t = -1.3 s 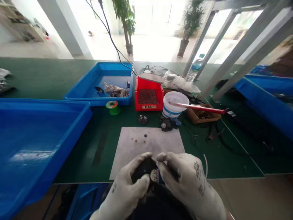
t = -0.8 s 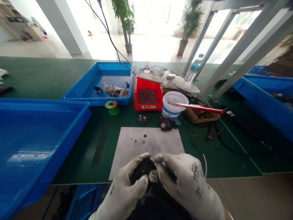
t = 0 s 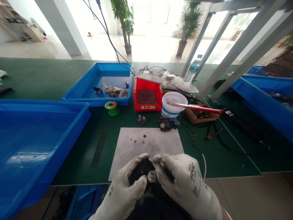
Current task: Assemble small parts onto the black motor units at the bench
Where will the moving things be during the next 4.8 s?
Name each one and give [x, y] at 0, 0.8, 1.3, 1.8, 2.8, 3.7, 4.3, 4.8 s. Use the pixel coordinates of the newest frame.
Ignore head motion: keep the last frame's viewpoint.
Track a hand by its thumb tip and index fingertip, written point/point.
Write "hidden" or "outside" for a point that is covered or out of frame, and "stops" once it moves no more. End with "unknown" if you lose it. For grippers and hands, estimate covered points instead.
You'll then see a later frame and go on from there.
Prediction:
black motor unit with silver cap: [145, 174] [165, 168] hidden hidden hidden hidden hidden hidden
black motor unit with silver cap: [165, 125] [165, 125] [165, 125] [167, 126] [144, 165] [147, 166] [146, 171] [142, 167]
blue battery pack with white cable: [163, 174] [182, 160] hidden hidden [165, 157] [171, 154] [163, 165] [169, 154]
left hand: [147, 174]/[146, 156] [164, 168]/[159, 148] [160, 132]/[154, 116] [165, 135]/[166, 120] [150, 167]/[151, 152] [152, 165]/[152, 150] [158, 171]/[152, 156] [148, 168]/[145, 150]
right hand: [158, 163]/[155, 164] [177, 171]/[174, 163] unknown

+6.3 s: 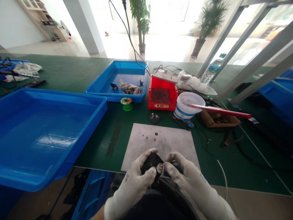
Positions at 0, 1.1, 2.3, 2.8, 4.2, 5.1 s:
blue battery pack with white cable: [172, 167] [170, 161] [173, 167] [173, 168] [181, 175] [173, 173]
left hand: [157, 167]/[155, 151] [161, 170]/[159, 150] [158, 168]/[156, 153] [157, 167]/[156, 152] [155, 165]/[153, 151] [156, 173]/[158, 154]
right hand: [165, 163]/[166, 168] [165, 155]/[162, 150] [166, 160]/[163, 160] [165, 160]/[163, 162] [179, 150]/[169, 169] [169, 162]/[166, 158]

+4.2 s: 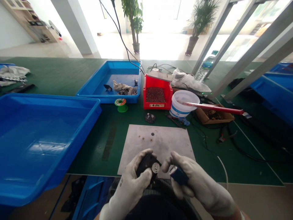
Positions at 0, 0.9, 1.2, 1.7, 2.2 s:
blue battery pack with white cable: [179, 175] [169, 173] stops
left hand: [152, 167]/[150, 152] [154, 174]/[156, 155] [154, 173]/[156, 155] stops
right hand: [175, 150]/[166, 170] [166, 162]/[163, 158] [165, 162]/[162, 159] [164, 162]/[162, 160] [164, 162]/[161, 161]

